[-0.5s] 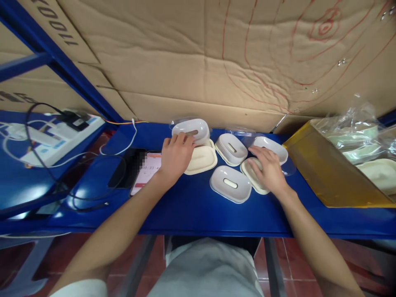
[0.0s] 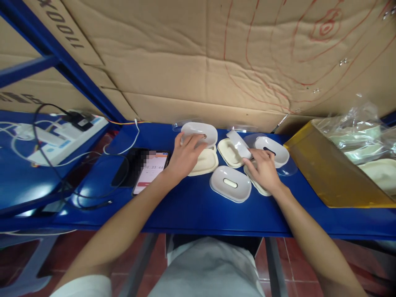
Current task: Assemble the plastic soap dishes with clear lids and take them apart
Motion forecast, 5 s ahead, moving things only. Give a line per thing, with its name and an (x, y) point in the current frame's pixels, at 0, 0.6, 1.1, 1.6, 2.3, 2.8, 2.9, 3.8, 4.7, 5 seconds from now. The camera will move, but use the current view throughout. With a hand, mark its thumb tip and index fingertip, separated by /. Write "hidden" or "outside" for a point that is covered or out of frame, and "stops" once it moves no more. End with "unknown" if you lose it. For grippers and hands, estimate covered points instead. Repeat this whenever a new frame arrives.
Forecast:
grey slotted soap dish insert: (199, 134) (190, 135) stops
grey slotted soap dish insert: (230, 183) (230, 183) (230, 183) (230, 183) (230, 183) (229, 178) (229, 180) (243, 171) (254, 148) (256, 149)
cream soap dish base: (202, 162) (202, 162) (202, 162) (202, 162) (200, 161) (200, 158) (200, 158) (206, 159) (194, 161) (194, 161)
black smartphone: (129, 167) (133, 160) (132, 155) (133, 153) (125, 165) stops
left hand: (194, 147)/(205, 145) (139, 161)/(130, 154) (144, 156)/(128, 150) (146, 153)/(129, 148) (207, 177)/(211, 164) (207, 171)/(210, 162) (206, 168)/(210, 163) (210, 171)/(217, 166) (223, 201)/(225, 185) (221, 189)/(223, 179)
right hand: (244, 159)/(244, 151) (244, 162)/(244, 152) (243, 163)/(243, 152) (243, 165)/(241, 154) (238, 175)/(232, 165) (231, 191)/(223, 185) (232, 187)/(224, 184) (262, 168)/(254, 165) (250, 164)/(246, 160) (235, 186)/(230, 175)

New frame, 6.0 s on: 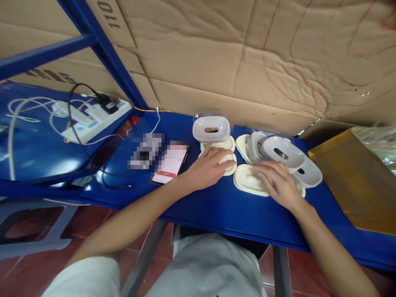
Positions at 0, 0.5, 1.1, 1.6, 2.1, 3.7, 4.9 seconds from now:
grey slotted soap dish insert: (257, 147) (264, 148) (272, 151) (262, 141) stops
grey slotted soap dish insert: (283, 153) (283, 153) (283, 153) (304, 149) (293, 150) (278, 156) (274, 159)
grey slotted soap dish insert: (308, 172) (308, 172) (308, 172) (308, 172) (308, 172) (301, 149) (293, 156)
pink slotted soap dish insert: hidden (213, 133) (213, 133) (216, 141) (234, 151) (231, 150) (230, 150)
cream soap dish base: (218, 162) (219, 163) (224, 181) (220, 185) (220, 185) (220, 185) (216, 183)
cream soap dish base: (228, 144) (225, 144) (235, 158) (229, 163) stops
cream soap dish base: (252, 179) (260, 197) stops
left hand: (224, 168)/(234, 168) (215, 157)/(223, 148) (225, 165)/(228, 160) (210, 153)/(216, 145) (223, 157)/(227, 154) (223, 161)/(229, 158) (207, 209)/(219, 188)
right hand: (259, 177)/(251, 171) (261, 169)/(264, 152) (273, 163)/(273, 155) (298, 157)/(296, 150) (288, 161)/(287, 152) (301, 155)/(308, 144) (267, 177)/(259, 173)

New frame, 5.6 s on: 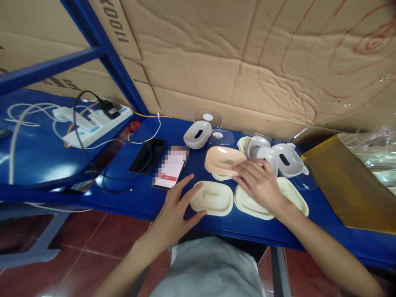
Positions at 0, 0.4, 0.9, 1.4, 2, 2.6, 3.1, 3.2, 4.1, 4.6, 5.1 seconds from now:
pink slotted soap dish insert: (225, 161) (212, 196) (211, 199) (211, 204) (211, 206) (216, 199) stops
cream soap dish base: (212, 198) (210, 213) (211, 200) (211, 205) (211, 205) (216, 198) (215, 195) (215, 195) (215, 195) hidden hidden
clear lid with sticker: (208, 119) (208, 119) (208, 119) (208, 119) (208, 119) (208, 119) (205, 122) (207, 128) (220, 170) (217, 193) (216, 196)
left hand: (200, 208)/(201, 185) (196, 215)/(201, 191) (197, 214)/(202, 197) (195, 218)/(195, 210) (195, 219)/(197, 212) (203, 213)/(206, 198) (200, 209)/(205, 199) (200, 209)/(205, 199) (201, 210)/(203, 194) (200, 211)/(201, 190) (200, 211)/(202, 195)
right hand: (234, 176)/(231, 170) (221, 215)/(216, 208) (225, 222)/(217, 214) (226, 223)/(223, 213) (227, 224)/(223, 214) (227, 145)/(225, 131) (220, 127)/(213, 120) (221, 132)/(214, 125) (231, 187)/(235, 171) (225, 213)/(227, 197) (224, 217)/(222, 200)

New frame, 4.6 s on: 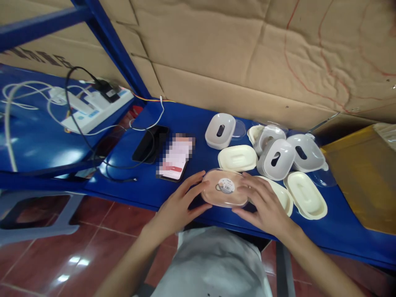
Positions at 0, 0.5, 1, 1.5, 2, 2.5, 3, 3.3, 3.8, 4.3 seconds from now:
grey slotted soap dish insert: (277, 159) (277, 159) (277, 159) (277, 159) (277, 159) (277, 159) (278, 171) (278, 182) (267, 204) (264, 208)
pink slotted soap dish insert: (225, 188) (225, 190) (225, 190) (213, 185) (214, 171) stops
cream soap dish base: (277, 196) (277, 196) (277, 196) (277, 196) (277, 196) (279, 198) (261, 204) (260, 210) (271, 221) (271, 208)
clear lid with sticker: (226, 186) (225, 189) (224, 188) (213, 184) (215, 169) stops
left hand: (208, 204)/(209, 183) (207, 203)/(210, 188) (208, 203)/(210, 186) (207, 197)/(214, 183) (217, 193)/(229, 182) (249, 211)/(259, 202) (233, 217)/(242, 214) (234, 216)/(240, 216) (249, 218)/(256, 204) (247, 217)/(252, 209)
right hand: (234, 208)/(238, 192) (233, 211)/(231, 195) (230, 210)/(231, 192) (241, 211)/(236, 192) (295, 222)/(298, 208) (298, 208)/(302, 194) (269, 187)/(275, 187) (276, 201)/(284, 198) (280, 232)/(284, 228) (273, 230)/(279, 226)

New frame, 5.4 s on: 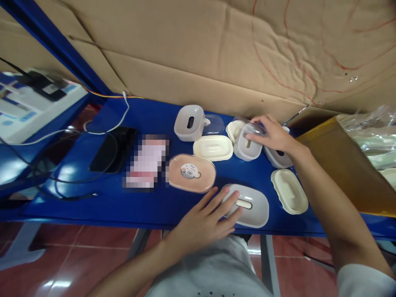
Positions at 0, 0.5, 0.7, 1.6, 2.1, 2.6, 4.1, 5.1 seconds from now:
grey slotted soap dish insert: (245, 205) (245, 204) (245, 206) (242, 204) (244, 203) (244, 196) stops
clear lid with sticker: (254, 129) (276, 150) (257, 197) (244, 205) (245, 204) (245, 195) stops
clear lid with sticker: (212, 125) (212, 125) (212, 125) (212, 125) (212, 125) (212, 125) (250, 135) (279, 172)
left hand: (232, 226)/(240, 209) (227, 220)/(241, 209) (228, 219)/(240, 203) (230, 223)/(232, 200) (229, 219)/(231, 198) (222, 210)/(233, 196) (219, 214)/(235, 205) (223, 213)/(236, 204)
right hand: (246, 137)/(249, 124) (265, 165)/(271, 144) (263, 214)/(265, 190) (243, 225)/(242, 207) (251, 224)/(255, 205) (270, 200)/(269, 177) (253, 151)/(261, 131) (281, 202)/(299, 185)

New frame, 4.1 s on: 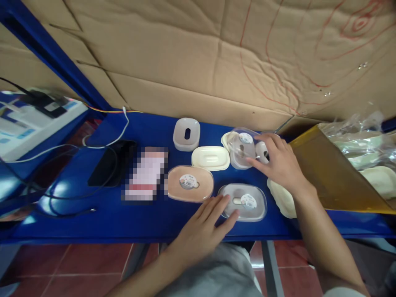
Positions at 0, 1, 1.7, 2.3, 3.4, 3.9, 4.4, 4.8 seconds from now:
grey slotted soap dish insert: (241, 153) (241, 153) (241, 153) (244, 143) (236, 212) stops
grey slotted soap dish insert: (243, 202) (242, 201) (238, 175) stops
grey slotted soap dish insert: (264, 153) (264, 153) (264, 153) (264, 153) (264, 153) (264, 153) (264, 153) (271, 157)
cream soap dish base: (283, 199) (287, 196) (273, 226) (241, 213) stops
clear lid with sticker: (244, 201) (244, 200) (240, 173) stops
clear lid with sticker: (245, 144) (274, 176) (274, 176) (274, 176) (274, 176) (272, 174) (290, 203) (288, 201)
left hand: (220, 222)/(235, 211) (224, 220)/(236, 210) (237, 209)/(242, 189) (229, 228)/(230, 215) (222, 227)/(227, 209) (225, 229)/(228, 211) stops
right hand: (248, 158)/(255, 139) (278, 206)/(293, 188) (274, 239)/(278, 222) (238, 150)/(250, 136) (249, 237)/(234, 224) (266, 188)/(272, 168) (284, 213)/(293, 196) (268, 172)/(279, 154)

